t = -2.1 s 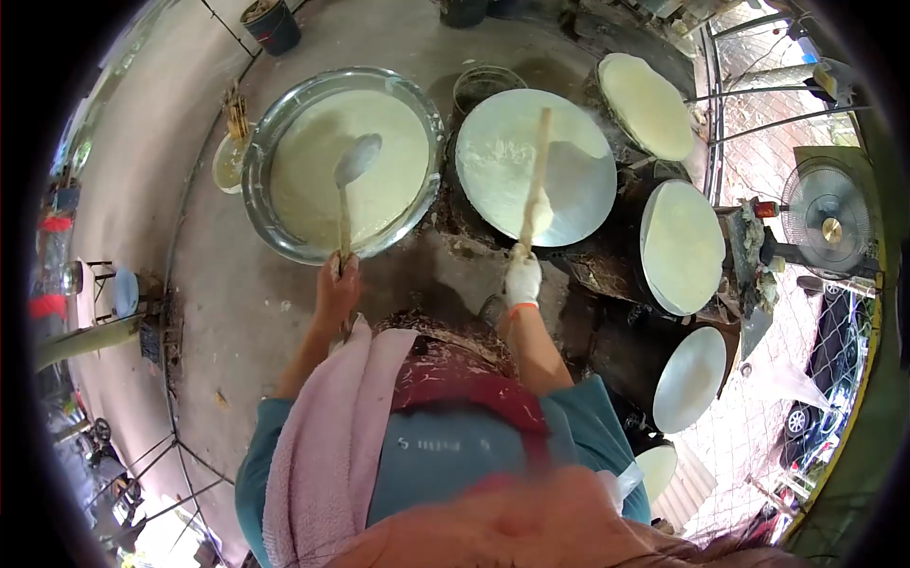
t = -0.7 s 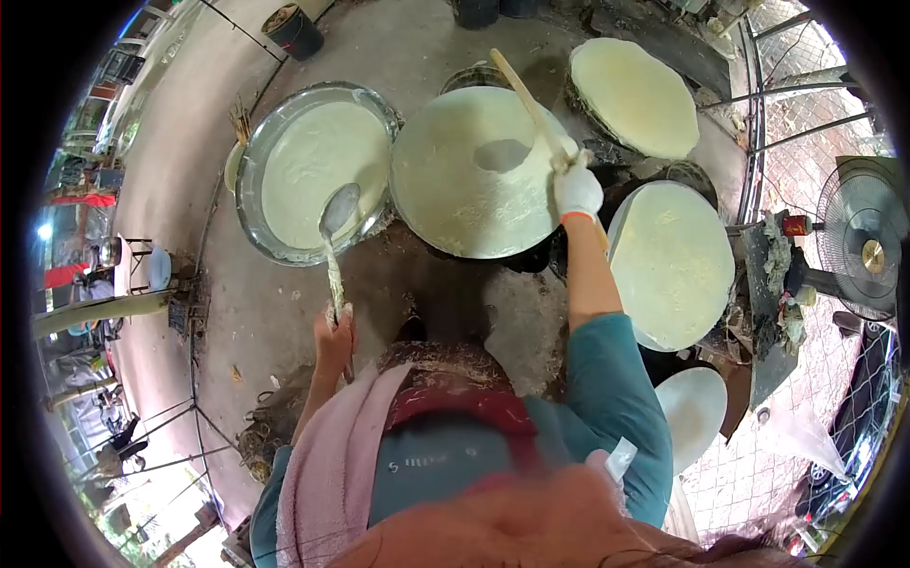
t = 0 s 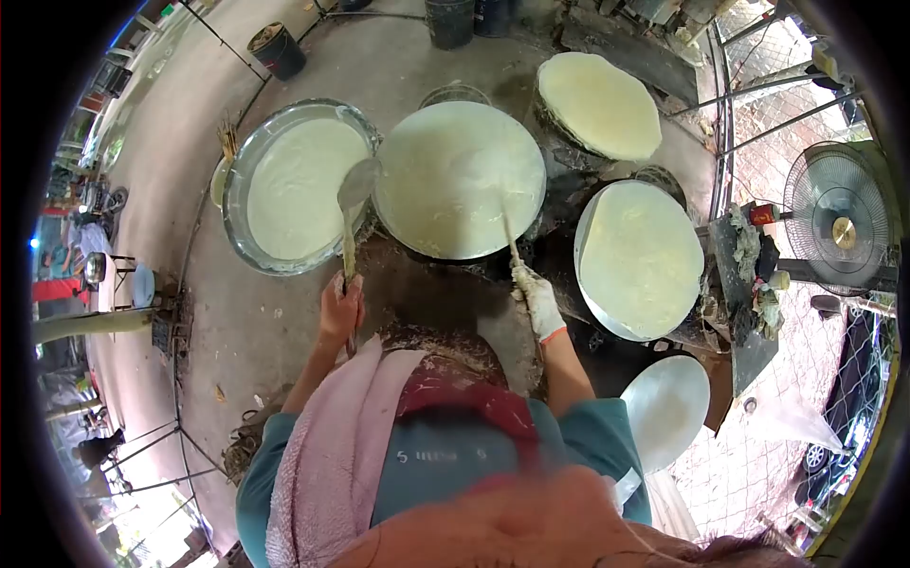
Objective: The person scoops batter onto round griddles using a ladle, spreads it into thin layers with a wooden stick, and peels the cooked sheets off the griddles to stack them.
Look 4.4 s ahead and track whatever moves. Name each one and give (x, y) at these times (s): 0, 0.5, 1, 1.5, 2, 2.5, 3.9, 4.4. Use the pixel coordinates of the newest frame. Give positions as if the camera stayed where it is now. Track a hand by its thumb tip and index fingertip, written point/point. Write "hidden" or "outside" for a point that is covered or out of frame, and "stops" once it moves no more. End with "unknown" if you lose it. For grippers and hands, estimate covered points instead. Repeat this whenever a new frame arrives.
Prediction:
metal ladle: (348, 241) (421, 157) (387, 203) (343, 169) (320, 195) (316, 202) (313, 201) (313, 234)
wooden spreading stick: (512, 244) (491, 247) (418, 234) (508, 193) (631, 249) (633, 9) (477, 158) (365, 266)
thin round pale sheet: (641, 258) (641, 258) (641, 258) (641, 258) (652, 265) (702, 156) (602, 105) (602, 105)
left hand: (360, 277)/(358, 288) (427, 164)/(424, 176) (397, 210)/(394, 217) (324, 175)/(336, 182) (304, 219)/(319, 222) (304, 216)/(320, 222) (295, 217)/(294, 218) (306, 242)/(305, 254)
right hand: (518, 271)/(513, 272) (499, 291)/(507, 277) (408, 277)/(405, 284) (489, 268)/(528, 261) (645, 238)/(653, 231) (714, 101)/(718, 90) (448, 245)/(473, 231) (363, 333)/(380, 317)

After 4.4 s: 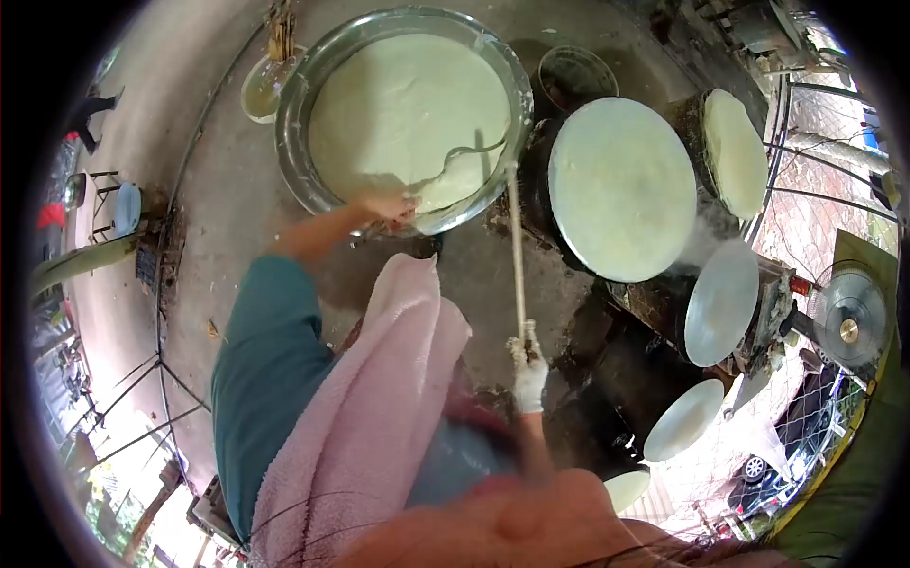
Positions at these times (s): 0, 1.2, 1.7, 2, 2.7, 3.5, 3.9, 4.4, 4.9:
metal ladle: (429, 193) (273, 175) (658, 427) (701, 482) (713, 426) (731, 412) (728, 410) (723, 409) (720, 416)
wooden spreading stick: (518, 263) (588, 347) (635, 449) (642, 486) (688, 454) (695, 443) (696, 438) (689, 462) (693, 445)
left hand: (420, 203)/(411, 217) (298, 216)/(324, 228) (652, 419)/(642, 434) (700, 481)/(690, 484) (700, 429)/(705, 421) (718, 419)/(717, 415) (715, 420)/(713, 415) (708, 419)/(706, 419) (707, 425)/(704, 426)
right hand: (514, 345)/(531, 326) (534, 409)/(555, 395) (583, 468)/(591, 466) (602, 492)/(605, 490) (668, 460)/(666, 455) (667, 460)/(664, 455) (666, 461)/(664, 456) (670, 477)/(671, 472) (673, 467)/(669, 463)

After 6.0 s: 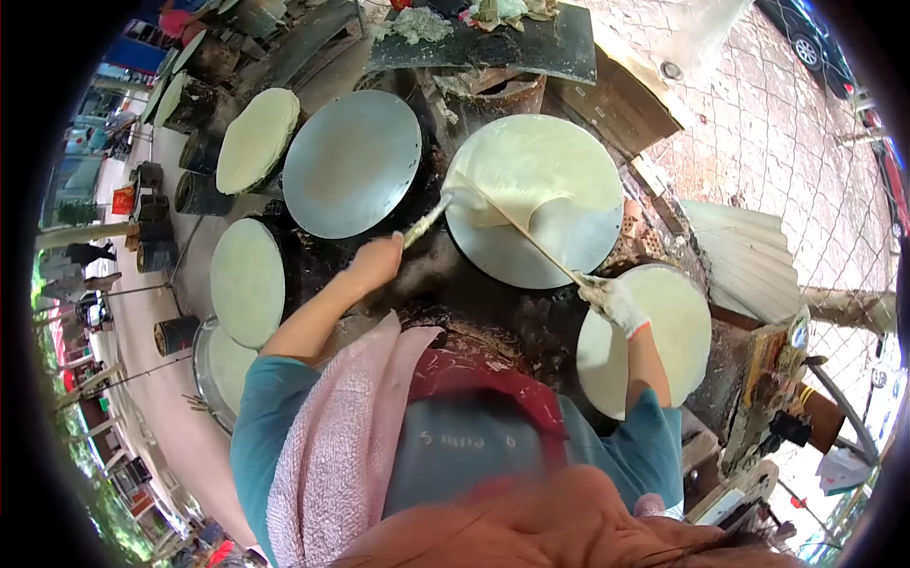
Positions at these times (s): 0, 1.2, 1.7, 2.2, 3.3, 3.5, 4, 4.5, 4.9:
metal ladle: (422, 227) (342, 214) (365, 245) (385, 245) (526, 221) (500, 229) (429, 184) (332, 137) (293, 150)
wooden spreading stick: (532, 241) (524, 227) (567, 237) (605, 195) (524, 280) (551, 285) (531, 270) (397, 143) (355, 153)
left hand: (396, 252)/(392, 246) (338, 251)/(340, 253) (372, 282)/(369, 286) (388, 285)/(385, 288) (524, 238)/(517, 234) (501, 240)/(490, 241) (409, 193)/(418, 207) (339, 145)/(338, 153) (299, 169)/(296, 166)
right hand: (580, 290)/(576, 277) (500, 289)/(504, 298) (558, 296)/(553, 308) (596, 244)/(623, 246) (500, 317)/(495, 308) (509, 327)/(508, 319) (524, 314)/(525, 309) (402, 212)/(425, 204) (356, 202)/(367, 198)

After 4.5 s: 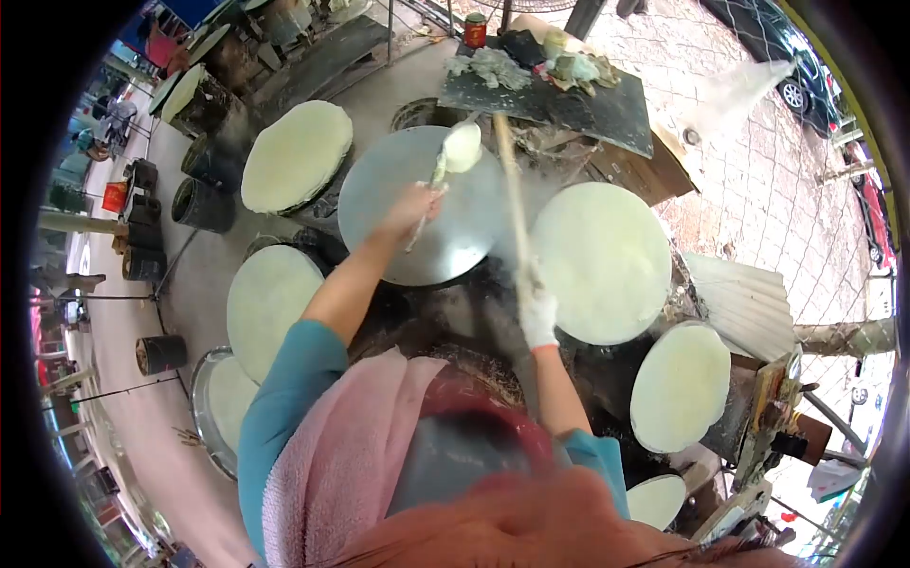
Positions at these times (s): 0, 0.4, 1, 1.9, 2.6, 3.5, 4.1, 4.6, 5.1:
metal ladle: (437, 177) (375, 181) (316, 239) (311, 299) (334, 251) (294, 329) (304, 332) (342, 331) (343, 325)
wooden spreading stick: (515, 202) (449, 198) (466, 176) (434, 202) (430, 187) (364, 251) (435, 222) (464, 195) (447, 148)
left hand: (445, 188)/(442, 197) (384, 205)/(376, 200) (324, 266)/(324, 273) (329, 327)/(329, 330) (335, 275)/(327, 278) (305, 351)/(305, 349) (322, 361)/(323, 361) (365, 360)/(366, 365) (368, 358)/(368, 361)
right hand: (521, 275)/(533, 268) (454, 255)/(458, 250) (488, 221)/(486, 223) (476, 215)/(477, 221) (479, 190)/(472, 185) (364, 283)/(370, 286) (454, 279)/(463, 282) (495, 256)/(501, 260) (491, 182)/(503, 169)

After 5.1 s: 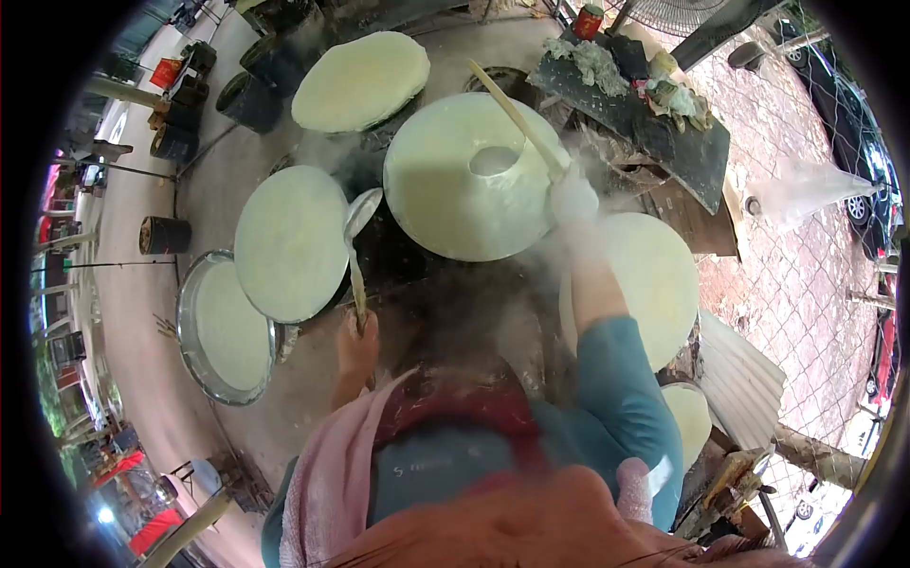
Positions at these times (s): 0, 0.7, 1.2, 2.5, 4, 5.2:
metal ladle: (355, 273) (398, 245) (456, 145) (524, 318) (633, 554) (597, 543)
wooden spreading stick: (523, 128) (554, 206) (512, 238) (585, 395) outside outside
thin round pale sheet: hidden hidden hidden outside (568, 558) outside
left hand: (371, 315)/(370, 317) (411, 281)/(410, 292) (463, 162)/(457, 171) (497, 312)/(506, 332) (628, 550)/(621, 557) (585, 543)/(583, 547)
right hand: (555, 178)/(572, 170) (553, 273)/(550, 270) (526, 290)/(526, 278) (557, 441)/(561, 430) outside outside

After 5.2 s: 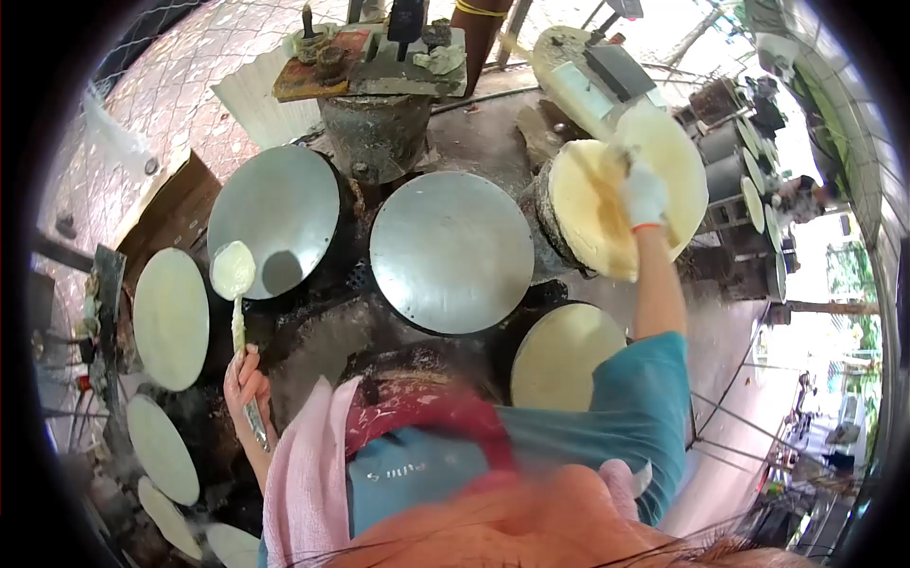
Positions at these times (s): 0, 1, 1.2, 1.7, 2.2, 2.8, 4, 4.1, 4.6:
metal ladle: (239, 329) outside outside outside outside outside (260, 495) (234, 424) (268, 204)
wooden spreading stick: (623, 149) outside outside outside (323, 561) outside (356, 348) (370, 312) (315, 206)
thin round pale sheet: (658, 177) hidden hidden hidden hidden hidden (604, 208) stops
left hand: (235, 354)/(248, 348) outside outside outside outside outside (264, 504)/(279, 506) (235, 433)/(252, 437) (277, 206)/(281, 214)
right hand: (629, 172)/(632, 152) outside outside outside (365, 565)/(347, 554) outside (414, 402)/(411, 381) (414, 375)/(415, 352) (333, 260)/(346, 248)

